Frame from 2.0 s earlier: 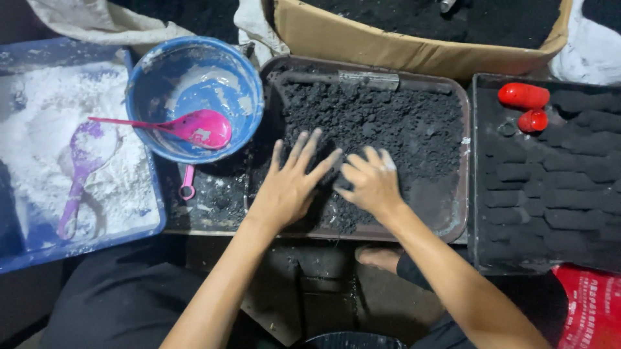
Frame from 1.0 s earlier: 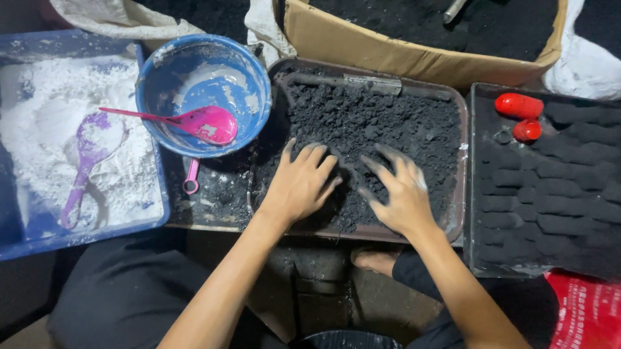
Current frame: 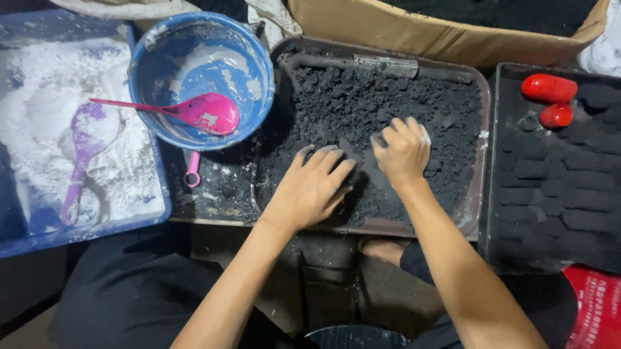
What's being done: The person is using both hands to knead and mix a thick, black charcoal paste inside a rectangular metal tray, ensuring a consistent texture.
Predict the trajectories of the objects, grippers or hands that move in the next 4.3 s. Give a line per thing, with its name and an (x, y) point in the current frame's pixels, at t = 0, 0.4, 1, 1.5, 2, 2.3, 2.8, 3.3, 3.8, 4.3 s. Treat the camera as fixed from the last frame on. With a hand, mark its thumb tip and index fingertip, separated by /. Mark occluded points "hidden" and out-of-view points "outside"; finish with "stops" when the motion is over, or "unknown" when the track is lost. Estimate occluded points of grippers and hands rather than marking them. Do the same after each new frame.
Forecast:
left hand: (344, 195)/(349, 166) (346, 190)/(355, 163) (336, 193)/(350, 167) (333, 194)/(346, 173) (341, 190)/(356, 165) (351, 195)/(364, 171) (360, 185)/(366, 163) (356, 177)/(359, 154) (368, 173)/(376, 144) (340, 159)/(340, 140)
right hand: (375, 136)/(387, 144) (367, 168)/(383, 152) (396, 155)/(437, 130) (387, 161)/(399, 158) (378, 147)/(387, 146) (385, 132)/(394, 131) (392, 185)/(406, 160) (370, 154)/(379, 162) (369, 126)/(385, 136) (436, 147)/(462, 136)

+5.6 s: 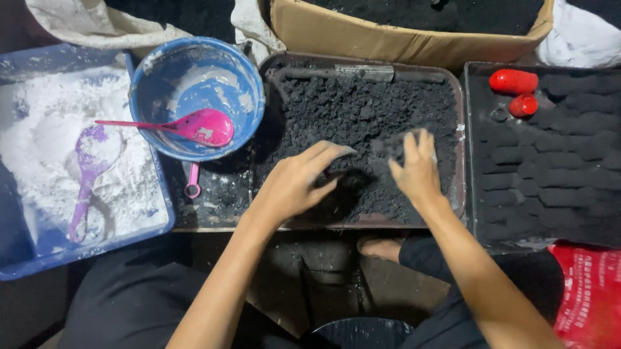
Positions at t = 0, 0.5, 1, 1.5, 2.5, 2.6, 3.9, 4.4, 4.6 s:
blue plastic bowl: (197, 98) (197, 98) (197, 98) (197, 98) (262, 111) (276, 123) (301, 116) (295, 128) (291, 129)
pink plastic ladle spoon: (186, 127) (186, 127) (186, 127) (186, 127) (227, 111) (244, 119) (307, 109) (332, 107) (328, 105)
left hand: (336, 180)/(351, 151) (330, 181)/(346, 158) (329, 200)/(355, 180) (319, 188)/(330, 164) (218, 134)/(208, 124) (237, 136)/(224, 123) (264, 127)/(259, 83) (258, 116)/(272, 84) (258, 108)/(267, 81)
right hand: (392, 160)/(406, 136) (384, 146)/(381, 147) (349, 145)/(360, 145) (356, 127)/(371, 133) (391, 145)/(390, 133) (390, 144)/(386, 127) (303, 98)/(312, 96) (332, 113)/(322, 107) (322, 115)/(311, 118)

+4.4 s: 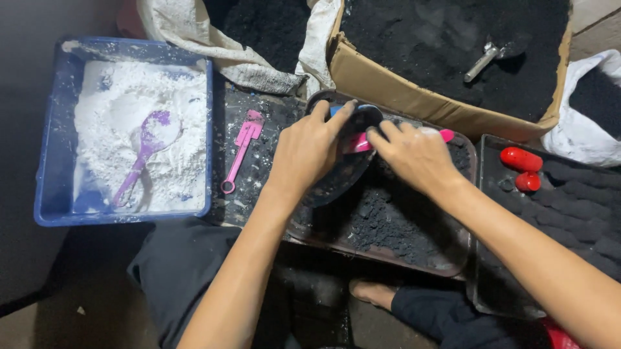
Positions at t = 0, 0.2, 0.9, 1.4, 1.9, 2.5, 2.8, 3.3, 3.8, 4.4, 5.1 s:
pink plastic ladle spoon: (374, 142) (369, 139) (369, 156) (369, 169) (361, 158) (362, 183) (342, 179) (357, 173) (321, 180) (367, 145) (351, 141)
left hand: (333, 129)/(351, 107) (334, 123)/(346, 104) (343, 121)/(354, 104) (339, 123)/(350, 99) (339, 129)/(347, 103) (351, 122)/(356, 98) (358, 117)/(357, 96) (332, 117)/(336, 98) (324, 121)/(327, 104) (317, 121)/(313, 103) (316, 125)/(314, 108)
right hand: (383, 144)/(376, 137) (372, 144)/(362, 144) (362, 161)/(362, 165) (357, 170)/(354, 165) (362, 156)/(356, 155) (351, 180)/(340, 167) (350, 185)/(340, 178) (368, 177)/(359, 162) (325, 184)/(327, 190) (365, 159)/(374, 130) (350, 141)/(340, 119)

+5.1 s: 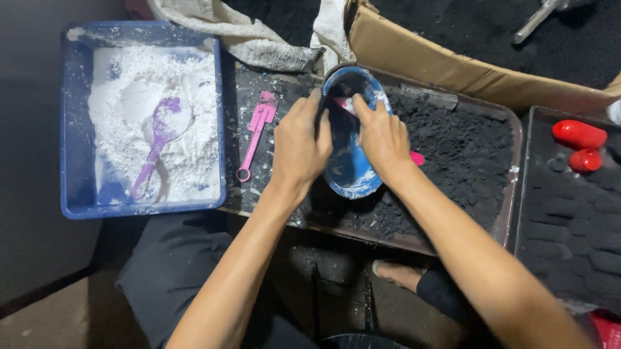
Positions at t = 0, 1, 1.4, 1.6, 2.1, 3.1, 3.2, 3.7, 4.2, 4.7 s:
blue plastic bowl: (354, 132) (376, 139) (385, 137) (387, 137) (391, 139) (385, 130) (386, 129) (295, 97) (263, 98) (277, 103)
pink plastic ladle spoon: (369, 122) (420, 151) (372, 168) (364, 172) (377, 174) (351, 179) (360, 178) (478, 186) (511, 190) (481, 182)
left hand: (325, 110)/(322, 91) (364, 123)/(378, 104) (369, 125)/(389, 103) (369, 123)/(387, 104) (377, 135)/(398, 117) (371, 116)/(374, 98) (371, 113)/(372, 92) (259, 71)/(255, 56) (219, 66)/(210, 59) (240, 73)/(233, 61)
right hand: (366, 124)/(355, 99) (404, 148)/(405, 154) (364, 169)/(364, 167) (369, 178)/(367, 177) (377, 181)/(376, 175) (350, 169)/(350, 176) (354, 176)/(370, 194) (468, 192)/(473, 175) (497, 186)/(505, 182) (462, 177)/(488, 183)

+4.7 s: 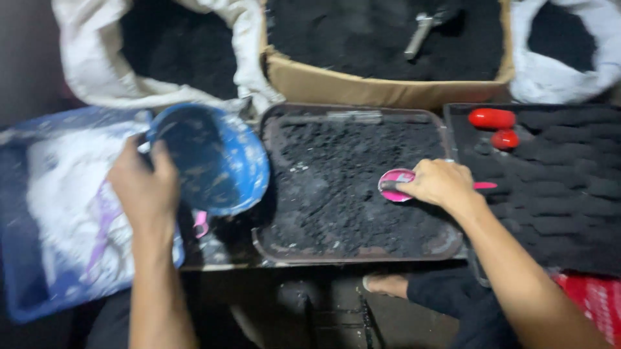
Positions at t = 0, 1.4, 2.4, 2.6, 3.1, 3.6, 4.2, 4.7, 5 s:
blue plastic bowl: (208, 160) (198, 146) stops
pink plastic ladle spoon: (415, 185) (232, 165) stops
left hand: (158, 145)/(151, 136) (324, 185)/(333, 159) (336, 198)/(341, 182) (336, 198)/(342, 183) (334, 195)/(339, 181) (336, 200)/(341, 186) (333, 193)/(339, 179) (336, 197)/(343, 179) (337, 197)/(343, 182)
right hand: (393, 186)/(420, 185) (387, 194)/(389, 179) (385, 188)/(381, 166) (380, 199)/(375, 186) (382, 183)/(380, 176) (380, 202)/(381, 184) (383, 184)/(380, 173) (357, 191)/(362, 176) (361, 182)/(363, 174)

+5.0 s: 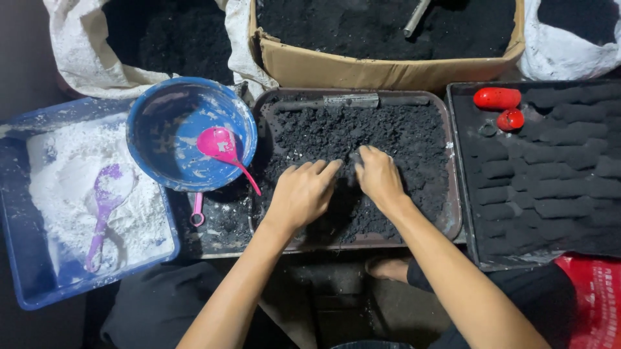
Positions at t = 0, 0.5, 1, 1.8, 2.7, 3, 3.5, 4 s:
left hand: (331, 182)/(337, 166) (326, 182)/(335, 161) (328, 184)/(337, 167) (330, 193)/(340, 177) (308, 214)/(329, 195) (312, 215)/(336, 195) (316, 217)/(340, 196) (325, 224)/(342, 209)
right hand: (358, 167)/(360, 158) (397, 158)/(394, 136) (355, 194)/(376, 172) (354, 180)/(352, 164) (391, 152)/(387, 137) (371, 131)/(362, 148) (384, 156)/(377, 143) (340, 168)/(363, 162)

